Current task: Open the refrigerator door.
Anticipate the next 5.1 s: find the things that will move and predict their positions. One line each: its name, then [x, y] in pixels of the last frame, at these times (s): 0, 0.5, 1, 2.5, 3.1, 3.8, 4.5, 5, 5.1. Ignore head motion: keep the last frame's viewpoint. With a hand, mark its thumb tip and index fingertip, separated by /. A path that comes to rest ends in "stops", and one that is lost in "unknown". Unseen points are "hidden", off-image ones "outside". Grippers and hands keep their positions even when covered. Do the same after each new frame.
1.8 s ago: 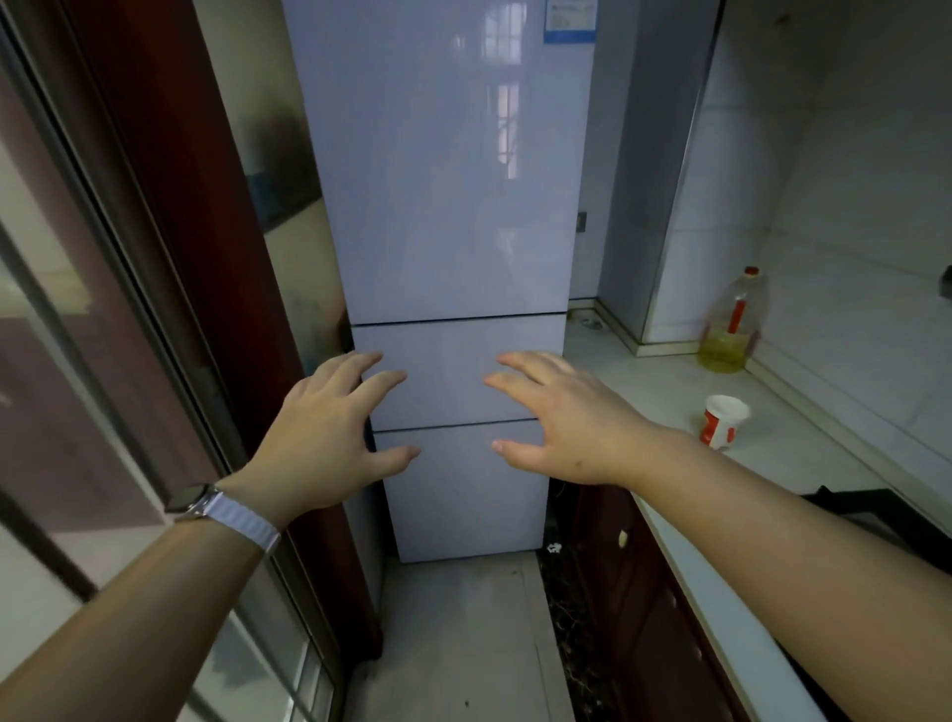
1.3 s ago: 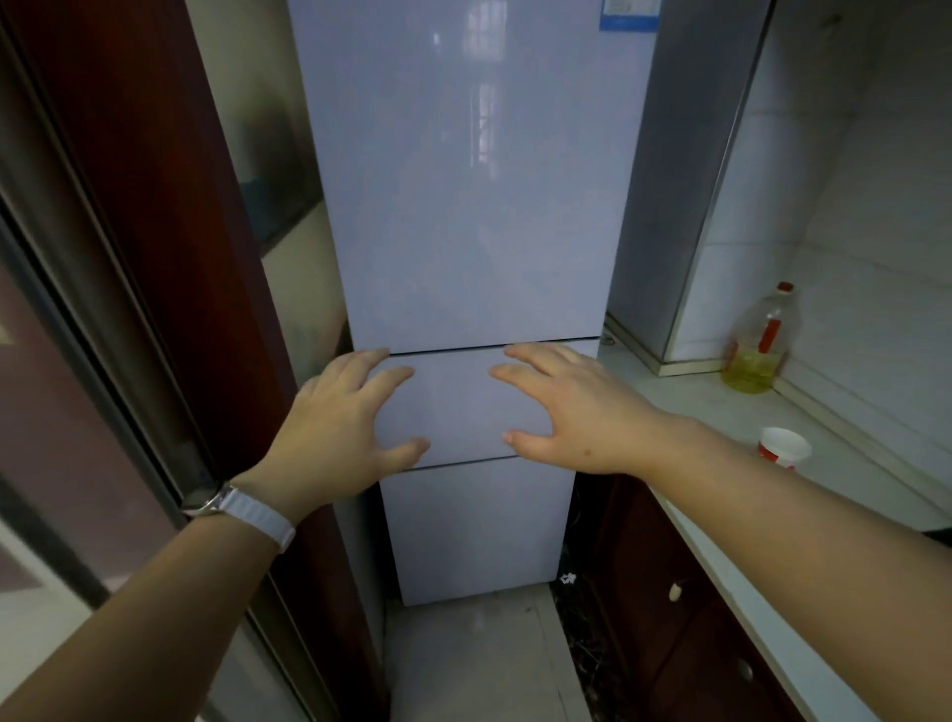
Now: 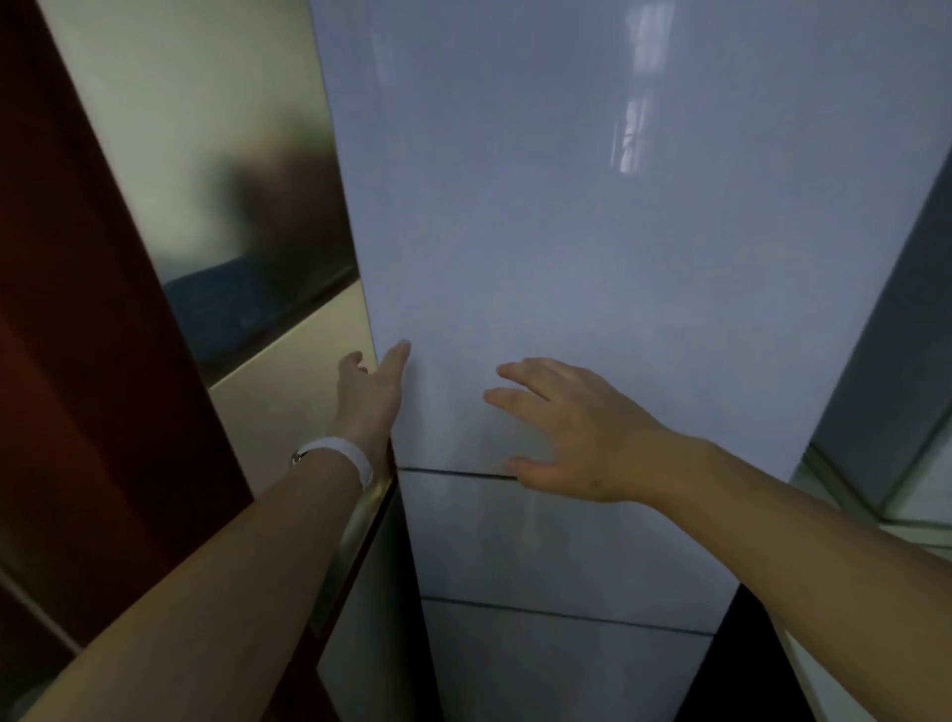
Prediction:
white upper refrigerator door: [617, 238] [611, 234] [609, 257] [672, 358] [941, 383] outside outside outside outside
left hand: [402, 339]/[355, 349] [405, 314]/[380, 326] [399, 334]/[371, 341] outside/[422, 642] unknown
right hand: [508, 460]/[491, 389] [494, 433]/[479, 373] [501, 449]/[478, 383] outside unknown

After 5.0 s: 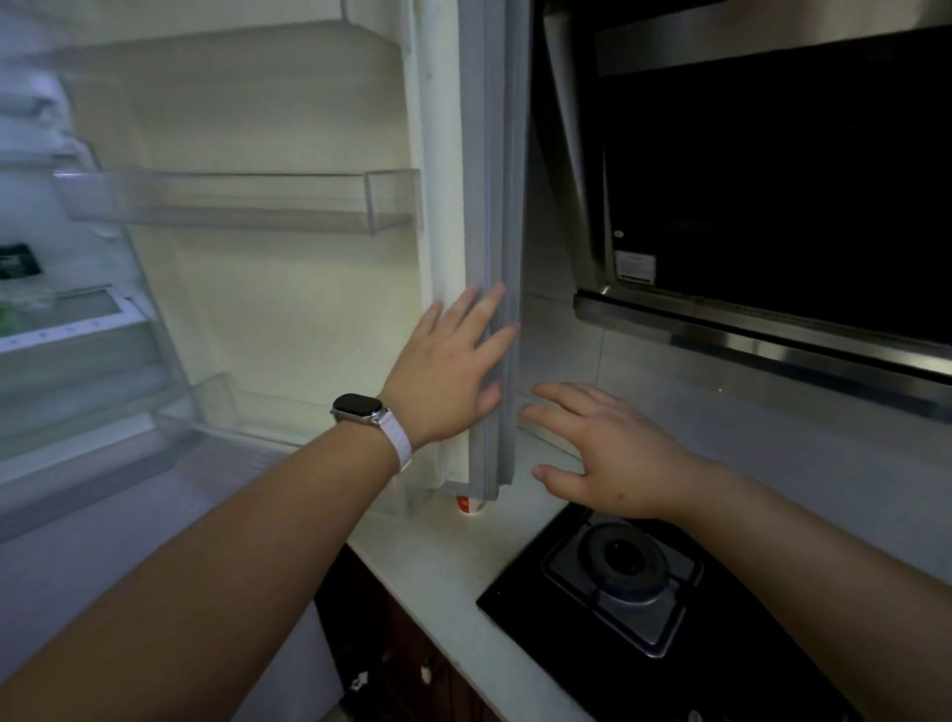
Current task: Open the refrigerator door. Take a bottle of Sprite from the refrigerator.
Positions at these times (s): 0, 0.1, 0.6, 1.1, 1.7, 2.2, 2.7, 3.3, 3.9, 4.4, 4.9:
white upper refrigerator door: [305, 253] [311, 252] [220, 260] stops
green Sprite bottle with yellow cap: [4, 310] [4, 310] [4, 310] [4, 310] [4, 310] [4, 310] [4, 310] outside outside outside outside
left hand: [493, 385]/[505, 326] [481, 391]/[487, 348] [240, 519]/[208, 457] outside outside outside outside outside outside outside outside
right hand: [533, 468]/[521, 404] [522, 470]/[507, 402] [353, 517]/[318, 440] [92, 538]/[79, 458] outside outside outside outside outside outside outside

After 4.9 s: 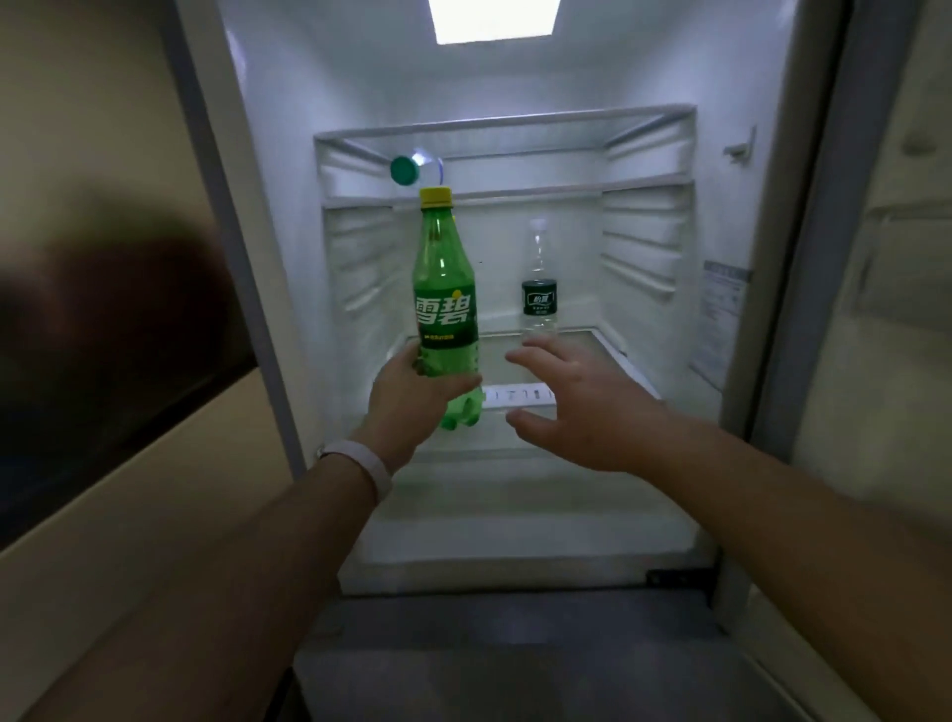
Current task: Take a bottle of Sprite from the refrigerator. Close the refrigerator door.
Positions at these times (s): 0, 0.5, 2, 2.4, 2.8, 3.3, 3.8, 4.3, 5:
white upper refrigerator door: [878, 327] [878, 327] [878, 327] [878, 327] outside outside outside [727, 496] [595, 438]
green Sprite bottle with yellow cap: [446, 313] [341, 392] hidden hidden hidden hidden hidden hidden hidden
left hand: [480, 378]/[457, 349] [396, 488]/[375, 435] unknown
right hand: [506, 412]/[506, 342] [411, 535]/[421, 424] unknown

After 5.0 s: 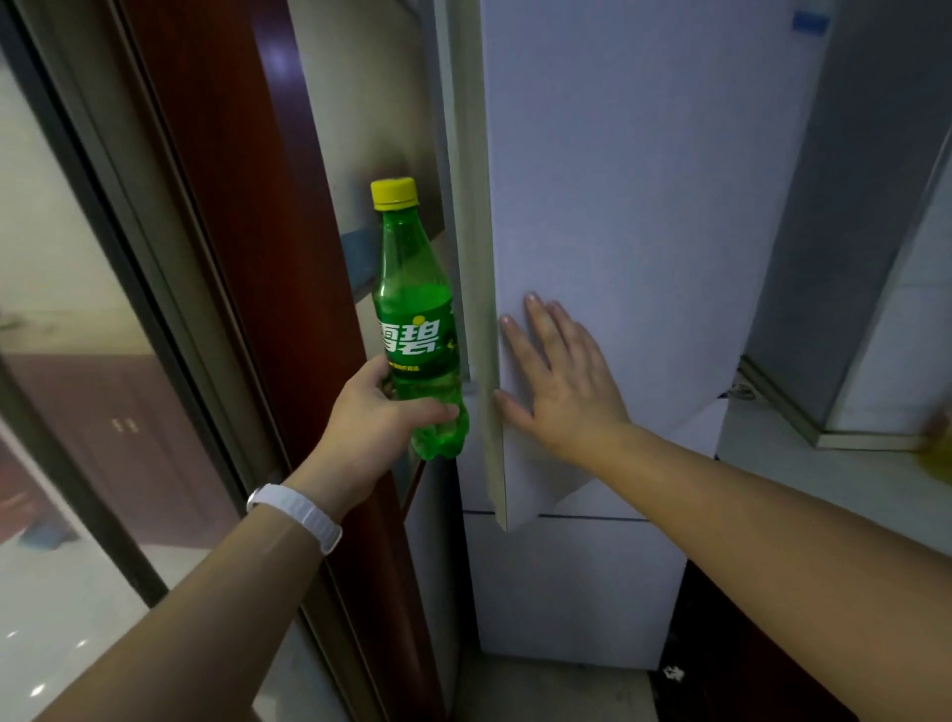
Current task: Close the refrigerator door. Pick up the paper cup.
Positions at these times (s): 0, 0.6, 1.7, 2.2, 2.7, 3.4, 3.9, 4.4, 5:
white upper refrigerator door: [625, 238] [609, 233] [584, 255] [640, 466] stops
green Sprite bottle with yellow cap: [418, 327] [429, 307] [468, 288] [486, 293] [582, 330] [880, 427] outside [934, 509] [937, 507]
left hand: [457, 418]/[438, 366] [465, 373]/[445, 333] [502, 332]/[484, 311] [518, 341]/[503, 317] [606, 386]/[596, 359] [913, 502]/[894, 465] outside outside/[935, 528] [935, 545]/[934, 521]
right hand: [499, 388]/[512, 310] [496, 349]/[495, 290] [522, 312]/[505, 276] [548, 320]/[541, 280] [691, 364]/[703, 324] outside outside outside outside

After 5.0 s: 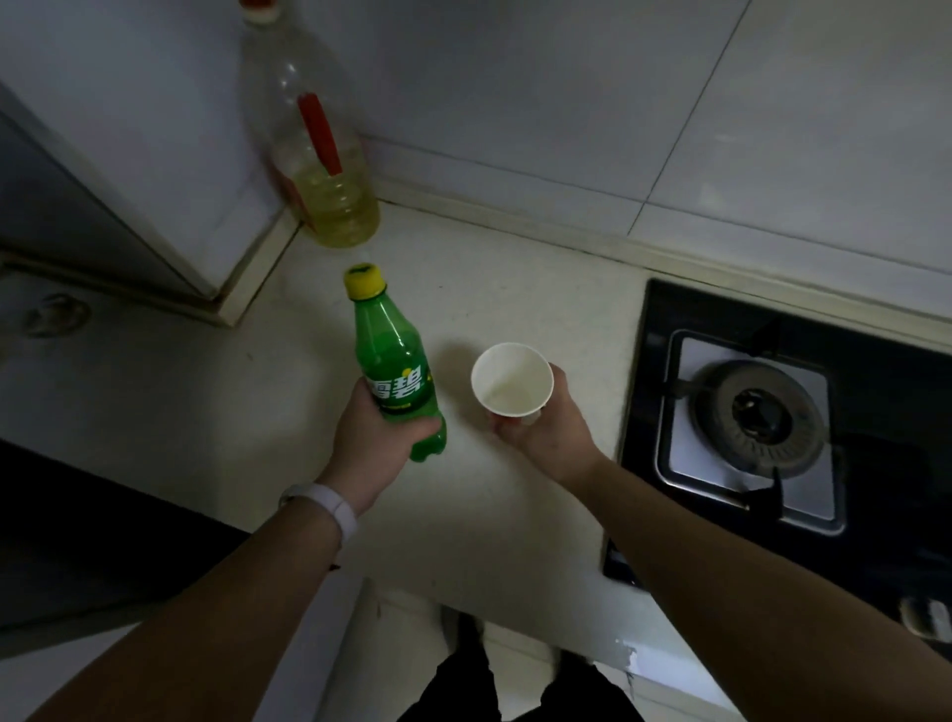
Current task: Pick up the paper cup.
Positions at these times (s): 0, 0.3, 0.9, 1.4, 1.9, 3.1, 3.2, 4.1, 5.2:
green Sprite bottle with yellow cap: [396, 366] [415, 311] [785, 265] outside hidden hidden hidden hidden outside
red and white paper cup: [513, 387] [538, 367] [949, 465] outside hidden hidden hidden hidden hidden
left hand: [438, 425]/[408, 380] [462, 380]/[430, 329] [775, 404]/[770, 329] outside unknown
right hand: [491, 421]/[530, 366] [511, 406]/[559, 343] [821, 474]/outside outside unknown

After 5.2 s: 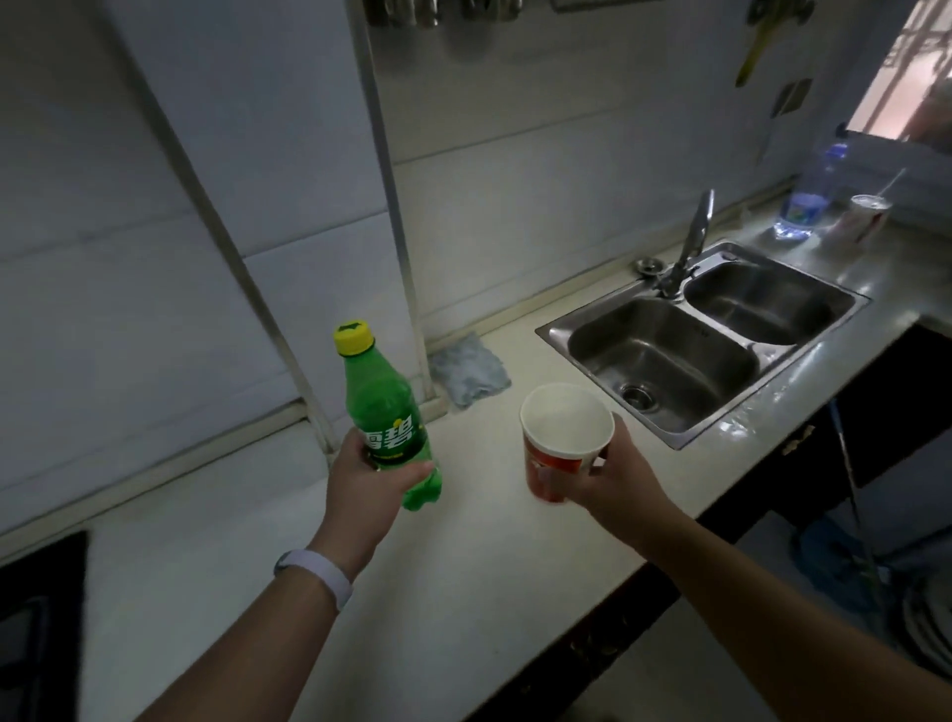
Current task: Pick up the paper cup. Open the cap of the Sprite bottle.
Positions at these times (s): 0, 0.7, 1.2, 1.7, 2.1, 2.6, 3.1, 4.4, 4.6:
green Sprite bottle with yellow cap: [388, 420] [365, 456] [387, 484] [378, 468] [379, 414] [371, 398] [336, 408] [217, 487] [209, 491]
red and white paper cup: [564, 439] [474, 443] [473, 465] stops
left hand: [430, 470]/[402, 429] [417, 478]/[375, 455] [435, 503]/[391, 484] [424, 496]/[386, 465] [417, 452]/[379, 418] [412, 446]/[364, 399] [374, 455]/[336, 411] [287, 520]/[232, 478] [282, 522]/[225, 472]
right hand: [537, 478]/[573, 412] [478, 478]/[470, 426] [480, 495]/[470, 447] [509, 483]/[494, 431] [483, 344]/[473, 330] [368, 256]/[381, 275] [307, 313]/[332, 302] [154, 398]/[190, 368] [216, 366]/[164, 401]

